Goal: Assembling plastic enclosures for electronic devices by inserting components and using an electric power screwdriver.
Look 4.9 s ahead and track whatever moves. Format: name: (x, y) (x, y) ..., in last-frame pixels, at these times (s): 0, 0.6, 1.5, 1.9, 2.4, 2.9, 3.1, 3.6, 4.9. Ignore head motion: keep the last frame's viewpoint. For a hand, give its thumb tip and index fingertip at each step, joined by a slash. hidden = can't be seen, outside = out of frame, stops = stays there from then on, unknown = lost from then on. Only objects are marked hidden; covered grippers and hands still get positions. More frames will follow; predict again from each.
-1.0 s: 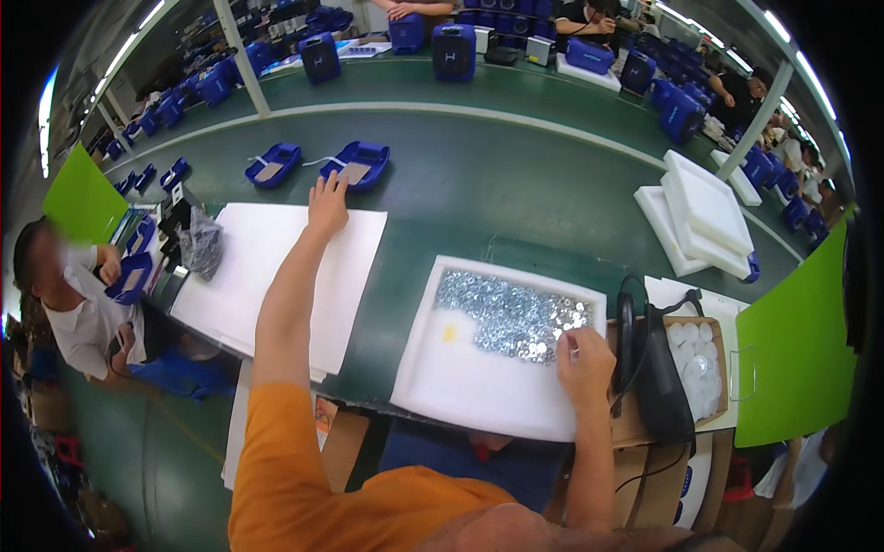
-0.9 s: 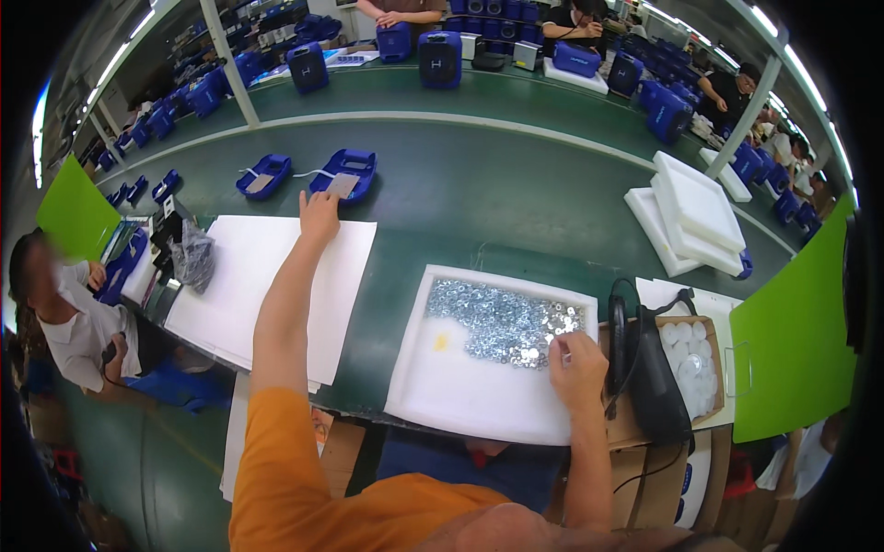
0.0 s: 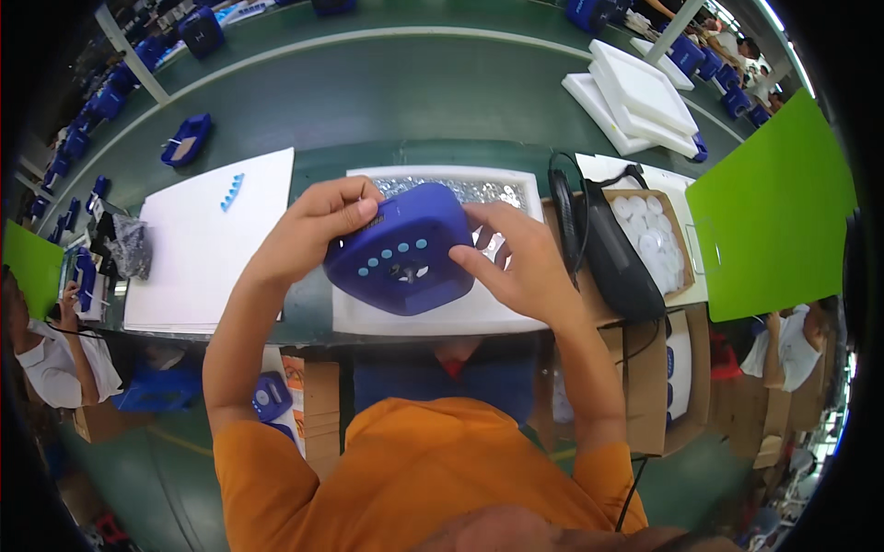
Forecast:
blue plastic enclosure panel: (401, 251) (459, 263) stops
translucent white plastic disc: hidden hidden hidden hidden (577, 201) (457, 256) stops
left hand: (380, 203)/(382, 227) (359, 234)/(361, 240) (392, 248)/(392, 246) (380, 221)/(378, 218) (444, 229)/(445, 223) (447, 242)/(448, 233) (448, 244)/(446, 237) (444, 237)/(444, 230) (448, 253)/(451, 245)
right hand: (457, 257)/(461, 210) (504, 251)/(504, 258) (635, 216)/(636, 215) (620, 219)/(621, 209) (592, 222)/(592, 213) (481, 286)/(473, 269) (496, 272)/(482, 259) (524, 233)/(526, 230) (470, 270)/(469, 264)

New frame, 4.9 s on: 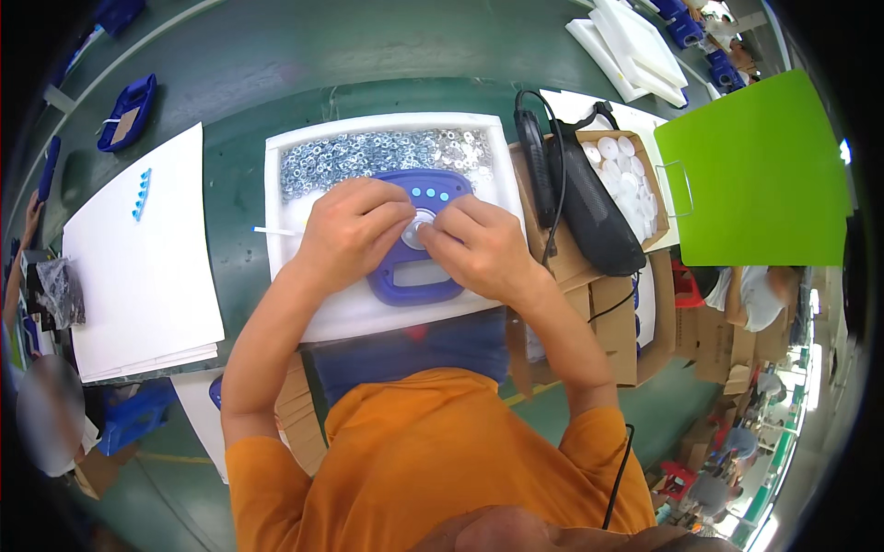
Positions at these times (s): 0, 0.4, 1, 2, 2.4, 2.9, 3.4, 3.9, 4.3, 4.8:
black electric screwdriver: (536, 164) (536, 164) (536, 164) (536, 164) (536, 164) (541, 168) (659, 205) (558, 195) (500, 188) (489, 172)
left hand: (405, 221)/(408, 212) (406, 239)/(418, 226) (390, 240)/(405, 224) (390, 250)/(416, 224) (386, 249)/(401, 238) (397, 246)/(407, 238) (412, 246)/(421, 239) (387, 245)/(403, 235) stops
right hand: (433, 238)/(432, 233) (450, 236)/(452, 228) (433, 280)/(431, 248) (420, 296)/(454, 286) (425, 290)/(455, 280) (528, 176)/(553, 166) (666, 182)/(663, 161) (497, 176)/(528, 143) (412, 195)/(453, 159) (410, 176)/(440, 157)

